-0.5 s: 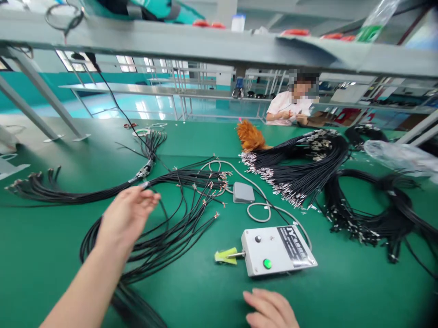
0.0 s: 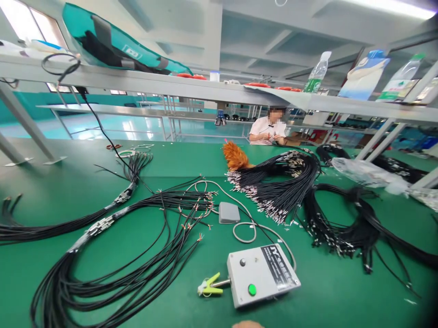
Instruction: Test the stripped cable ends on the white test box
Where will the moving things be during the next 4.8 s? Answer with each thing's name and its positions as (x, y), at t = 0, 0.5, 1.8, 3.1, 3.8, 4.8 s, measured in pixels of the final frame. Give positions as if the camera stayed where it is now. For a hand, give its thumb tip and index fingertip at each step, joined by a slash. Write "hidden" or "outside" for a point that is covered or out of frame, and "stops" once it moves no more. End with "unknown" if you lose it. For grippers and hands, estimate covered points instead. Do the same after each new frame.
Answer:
black cable with stripped end: hidden outside outside (196, 293) (195, 293) outside

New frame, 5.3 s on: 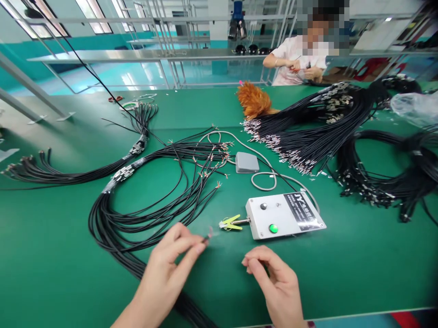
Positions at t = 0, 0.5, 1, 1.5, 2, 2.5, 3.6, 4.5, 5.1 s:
black cable with stripped end: hidden hidden (223, 299) (239, 291) (232, 261) (231, 258) (234, 259) (226, 257) (225, 254)
left hand: (203, 245)/(205, 255) (205, 286)/(220, 281) (204, 296)/(210, 304) (233, 291)/(241, 303) (233, 263)/(234, 275) (232, 261)/(234, 272) (239, 261)/(240, 263) (228, 258)/(230, 254) (220, 255)/(225, 261)
right hand: (250, 260)/(247, 265) (254, 258)/(247, 259) (250, 260)/(245, 260) (264, 262)/(246, 274) (250, 269)/(242, 260) (248, 284)/(240, 260) (232, 261)/(230, 267) (225, 259)/(222, 263) (234, 256)/(227, 262)

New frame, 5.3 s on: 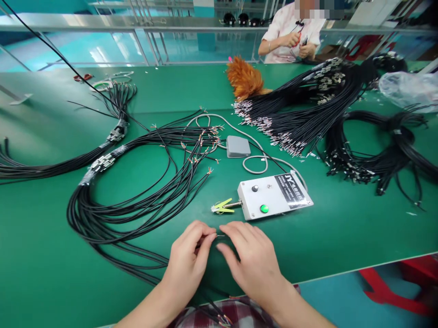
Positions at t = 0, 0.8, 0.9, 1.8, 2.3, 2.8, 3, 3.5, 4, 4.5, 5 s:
black cable with stripped end: (216, 236) (207, 210) (208, 210) (208, 210) (169, 188) hidden hidden hidden hidden hidden hidden
black cable with stripped end: hidden hidden hidden hidden hidden hidden (227, 255) (226, 245) (226, 242) stops
left hand: (212, 233)/(216, 241) (207, 209)/(208, 214) (207, 207)/(209, 214) (210, 207)/(210, 214) (166, 180)/(164, 184) (221, 297)/(228, 306) (223, 254)/(226, 263) (223, 245)/(228, 253) stops
right hand: (225, 238)/(220, 233) (232, 204)/(231, 210) (232, 203)/(231, 210) (271, 225)/(266, 228) (261, 252)/(249, 251) (254, 249)/(244, 247) (250, 249)/(242, 246) (236, 234)/(231, 240) (239, 238)/(232, 242) (229, 243)/(228, 249) (234, 249)/(227, 248)

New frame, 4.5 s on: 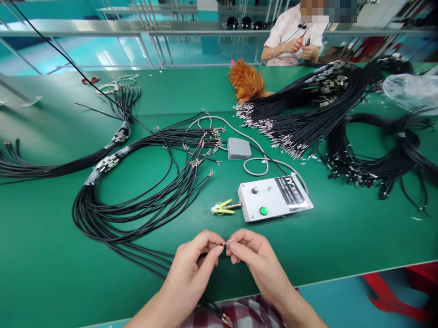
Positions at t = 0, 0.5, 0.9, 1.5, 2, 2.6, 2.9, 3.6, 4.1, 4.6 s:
black cable with stripped end: (224, 244) (222, 242) (222, 240) (227, 243) (220, 243) (206, 217) (206, 212) (208, 211) (199, 210) hidden
left hand: (222, 245)/(226, 253) (222, 246)/(225, 252) (221, 242)/(221, 250) (227, 243)/(229, 247) (215, 243)/(220, 252) (202, 218)/(207, 224) (202, 210)/(205, 217) (206, 209)/(209, 215) (196, 209)/(199, 216) (130, 150)/(129, 148)
right hand: (227, 244)/(227, 250) (233, 250)/(226, 248) (230, 245)/(230, 242) (222, 244)/(222, 251) (234, 244)/(228, 231) (227, 212)/(225, 207) (230, 207)/(230, 211) (274, 223)/(269, 222) (268, 221)/(270, 225) (256, 250)/(246, 251)

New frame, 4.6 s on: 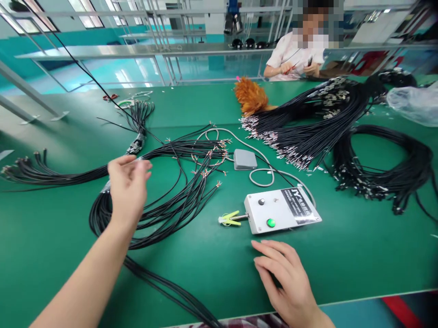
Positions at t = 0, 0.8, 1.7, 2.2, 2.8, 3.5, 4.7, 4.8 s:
black cable with stripped end: hidden (223, 298) (225, 287) (233, 259) (228, 247) (225, 249) (212, 233) (211, 228)
left hand: (147, 161)/(146, 159) (207, 296)/(218, 303) (217, 285)/(222, 293) (231, 261)/(234, 273) (228, 250)/(230, 262) (228, 254)/(238, 247) (209, 229)/(213, 237) (210, 224)/(212, 231)
right hand: (264, 263)/(254, 264) (257, 264)/(250, 265) (253, 269)/(245, 266) (251, 255)/(246, 262) (241, 268)/(233, 249) (228, 249)/(229, 260) (236, 222)/(233, 219) (237, 220)/(233, 214)

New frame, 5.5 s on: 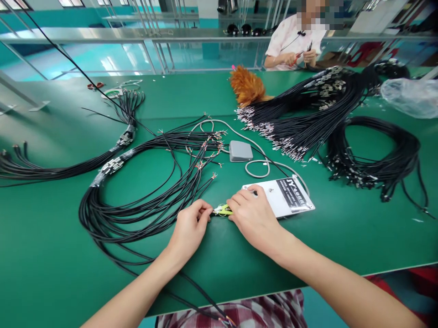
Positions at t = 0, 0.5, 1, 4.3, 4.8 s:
black cable with stripped end: (211, 213) (212, 213) (198, 213) hidden (193, 234)
red-handled scissors: hidden hidden hidden (403, 45) (228, 243)
left hand: (211, 209)/(214, 215) (212, 208)/(213, 215) (201, 218)/(199, 209) unknown
right hand: (230, 210)/(231, 209) (274, 231)/(270, 233) (266, 241)/(262, 244) (408, 32)/(330, 69) (222, 255)/(234, 236)

